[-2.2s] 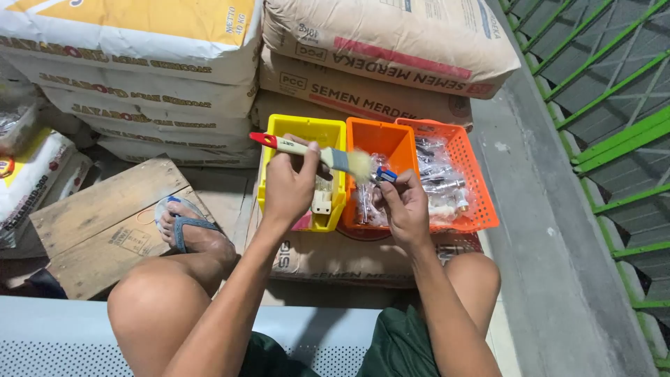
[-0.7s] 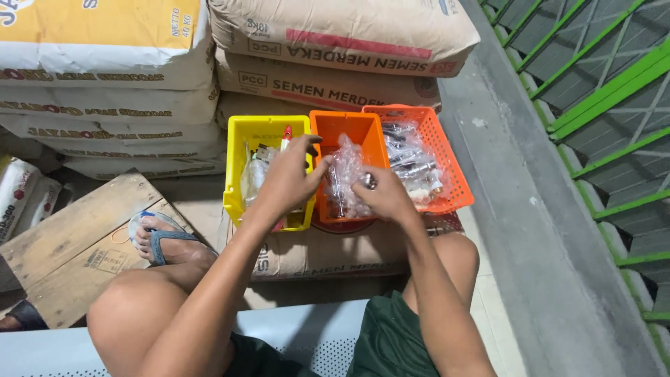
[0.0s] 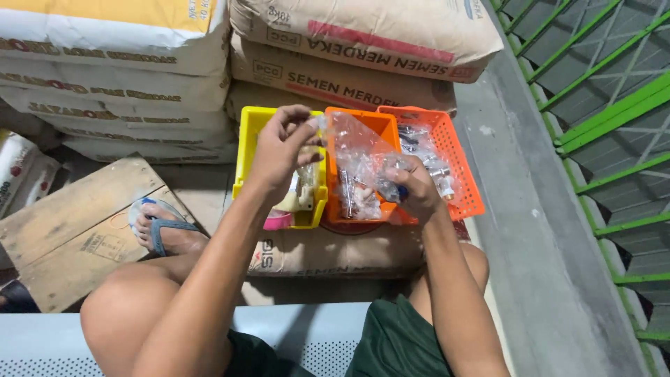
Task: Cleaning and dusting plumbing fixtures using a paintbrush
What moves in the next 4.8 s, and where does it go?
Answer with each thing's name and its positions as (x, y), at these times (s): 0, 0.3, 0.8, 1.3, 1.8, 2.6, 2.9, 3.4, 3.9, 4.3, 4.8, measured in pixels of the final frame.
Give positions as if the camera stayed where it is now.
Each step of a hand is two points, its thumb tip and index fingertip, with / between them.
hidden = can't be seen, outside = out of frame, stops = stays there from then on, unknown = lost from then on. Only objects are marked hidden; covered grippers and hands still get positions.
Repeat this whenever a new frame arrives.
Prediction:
chrome valve with blue handle: (395, 186) (390, 186) (390, 175) (382, 174) (376, 170) (359, 181) (361, 176) (364, 170) (350, 170) (349, 170) (353, 166)
clear plastic valve bag: (358, 149) (357, 155) (340, 148) (330, 154) (313, 154) (316, 148) (295, 165) (302, 165) (298, 174) (335, 171) (348, 181)
left hand: (316, 124)/(308, 114) (317, 139)/(322, 136) (304, 122)/(305, 126) (349, 171)/(332, 160) (330, 167)/(325, 169) (339, 175)/(330, 172) (351, 182)/(345, 176) (352, 179)/(351, 174) (355, 182)/(352, 181) (355, 176)/(354, 176) (343, 160)/(345, 161)
right hand: (383, 170)/(383, 182) (379, 169)/(381, 183) (379, 163)/(385, 174) (365, 161)/(372, 177) (376, 150)/(373, 151) (369, 185)/(357, 172) (363, 172)/(347, 161) (376, 154)/(356, 147) (357, 167)/(351, 157) (356, 168)/(350, 156) (354, 172)/(358, 167)

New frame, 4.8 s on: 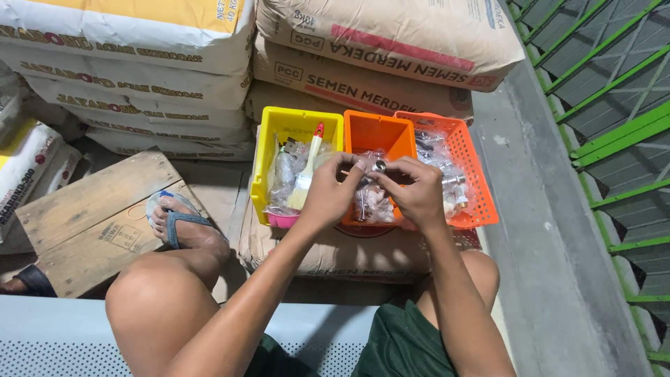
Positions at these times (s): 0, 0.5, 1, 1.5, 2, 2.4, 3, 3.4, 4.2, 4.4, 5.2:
chrome valve with blue handle: (372, 168) (369, 185) (383, 197) (383, 187) (365, 166) (369, 171) (360, 165) (363, 172) (361, 180) (356, 176) (356, 174)
clear plastic valve bag: (368, 181) (368, 177) (407, 161) (407, 156) (386, 171) (381, 174) (368, 162) (367, 166) stops
left hand: (362, 161)/(364, 163) (365, 139)/(365, 139) (383, 174)/(386, 166) (388, 185)/(386, 174) (361, 166)/(358, 158) (375, 179)/(381, 165) (372, 172)/(371, 165) (368, 177)/(366, 175) (366, 191)/(366, 179) (362, 185)/(363, 170) (363, 181)/(363, 168)
right hand: (373, 174)/(377, 169) (382, 161)/(381, 163) (441, 145)/(434, 149) (446, 142)/(438, 143) (413, 159)/(410, 161) (384, 155)/(386, 156) (380, 163)/(385, 150) (376, 167)/(373, 161) (369, 170)/(365, 164) (370, 173)/(371, 168) (379, 176)/(379, 161)

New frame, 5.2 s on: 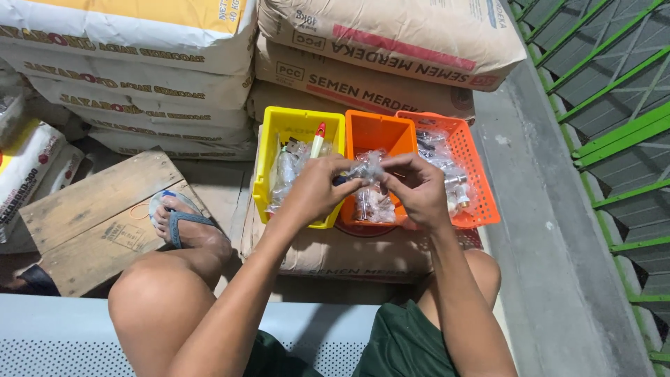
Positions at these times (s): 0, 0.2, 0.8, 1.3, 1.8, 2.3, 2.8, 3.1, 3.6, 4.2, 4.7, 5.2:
chrome valve with blue handle: (356, 175) (356, 175) (352, 174) (364, 185) (358, 178) (389, 166) (442, 210) stops
clear plastic valve bag: (365, 170) (365, 171) (358, 168) (369, 183) (362, 177) (392, 167) (443, 207) stops
left hand: (363, 182)/(363, 169) (360, 182)/(362, 166) (351, 184)/(357, 169) (371, 198)/(370, 191) (365, 184)/(368, 174) (374, 183)/(370, 143) (372, 154)/(362, 113) (364, 157)/(357, 119) (367, 159)/(371, 143) (342, 170)/(345, 154) stops
right hand: (379, 177)/(379, 161) (373, 175)/(373, 167) (364, 179)/(358, 171) (374, 176)/(370, 169) (373, 174)/(363, 175) (399, 166)/(400, 149) (450, 216)/(446, 202) (448, 215)/(447, 208) (373, 195)/(365, 160) (372, 196)/(369, 171) (372, 198)/(372, 173) (374, 206)/(367, 160)

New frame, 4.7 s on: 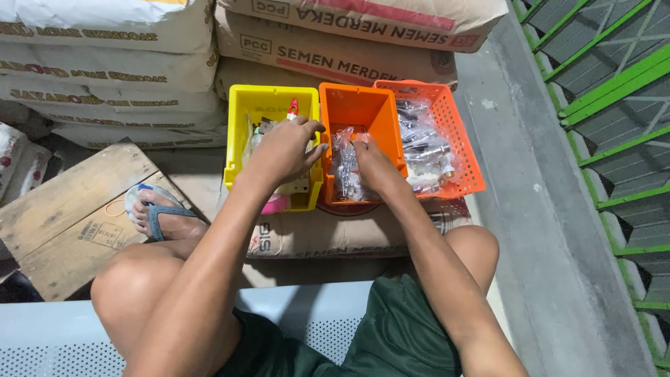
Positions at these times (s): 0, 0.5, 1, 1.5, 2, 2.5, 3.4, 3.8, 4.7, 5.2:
white plastic faucet: (366, 177) (366, 177) (366, 177) (370, 163) (356, 144) (345, 134) (351, 130) (346, 135) (352, 165) (351, 162)
clear plastic faucet bag: (351, 165) (351, 165) (351, 165) (362, 161) (362, 148) (356, 141) (368, 131) (359, 136) (358, 152) (357, 153)
left hand: (323, 145)/(325, 131) (321, 147)/(323, 132) (324, 145)/(326, 130) (327, 141)/(329, 126) (352, 143)/(349, 119) (335, 118)/(331, 106) (321, 113)/(322, 115) (328, 123)/(324, 122) (347, 128)/(346, 127) (344, 139)/(347, 137)
right hand: (356, 175)/(355, 148) (358, 183)/(348, 135) (364, 174)/(360, 124) (385, 150)/(381, 131) (379, 131)/(381, 100) (357, 157)/(363, 136) (380, 126)/(379, 116) (374, 132)/(374, 121) (353, 149)/(350, 135) (355, 133)/(353, 128)

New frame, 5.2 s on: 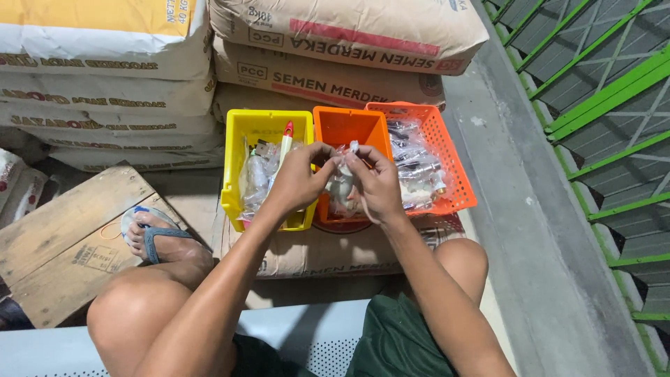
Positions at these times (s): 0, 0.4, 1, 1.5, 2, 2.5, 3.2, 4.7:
white plastic faucet: (342, 182) (345, 183) (333, 188) (342, 185) (344, 183) (344, 198) (337, 185) (341, 190)
clear plastic faucet bag: (343, 177) (347, 179) (337, 183) (345, 180) (345, 180) (340, 201) (341, 178) (341, 180)
left hand: (336, 160)/(339, 158) (340, 154)/(341, 152) (344, 161)/(345, 155) (348, 159)/(351, 157) (348, 160)/(349, 158) (354, 166)/(357, 167) (340, 160)/(343, 162) (338, 138)/(337, 139)
right hand: (347, 153)/(344, 149) (355, 154)/(355, 152) (347, 155)/(350, 146) (370, 141)/(370, 137) (367, 146)/(359, 149) (374, 139)/(364, 149) (379, 137)/(373, 131) (354, 152)/(350, 159)

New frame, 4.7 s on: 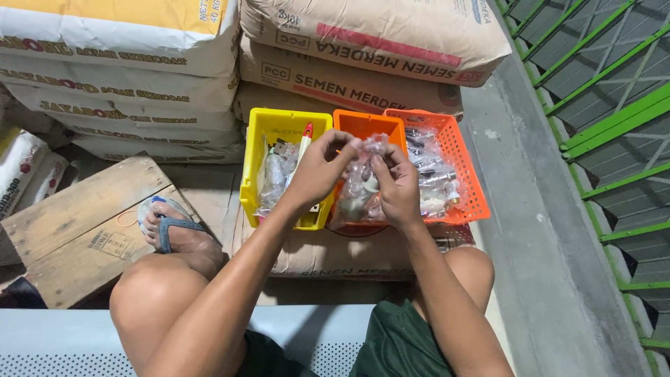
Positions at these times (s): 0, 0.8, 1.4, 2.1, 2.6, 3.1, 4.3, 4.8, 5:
white plastic faucet: (359, 193) (360, 180) (361, 181) (359, 177) (359, 169) (370, 138) (368, 160) (393, 154) (412, 154)
clear plastic faucet bag: (359, 183) (362, 175) (364, 176) (360, 179) (375, 158) (374, 138) (378, 159) (362, 149) (365, 148)
left hand: (359, 142)/(357, 142) (368, 156)/(369, 157) (373, 161)/(370, 154) (362, 151)/(362, 153) (377, 168)/(375, 163) (330, 133)/(342, 134) (334, 131)/(348, 137) (331, 131)/(332, 135) (335, 141)/(335, 133)
right hand: (374, 156)/(369, 164) (378, 158)/(373, 157) (376, 150)/(372, 157) (376, 155)/(368, 160) (383, 170)/(368, 154) (404, 148)/(400, 141) (390, 155)/(391, 150) (432, 141)/(423, 134) (455, 140)/(441, 137)

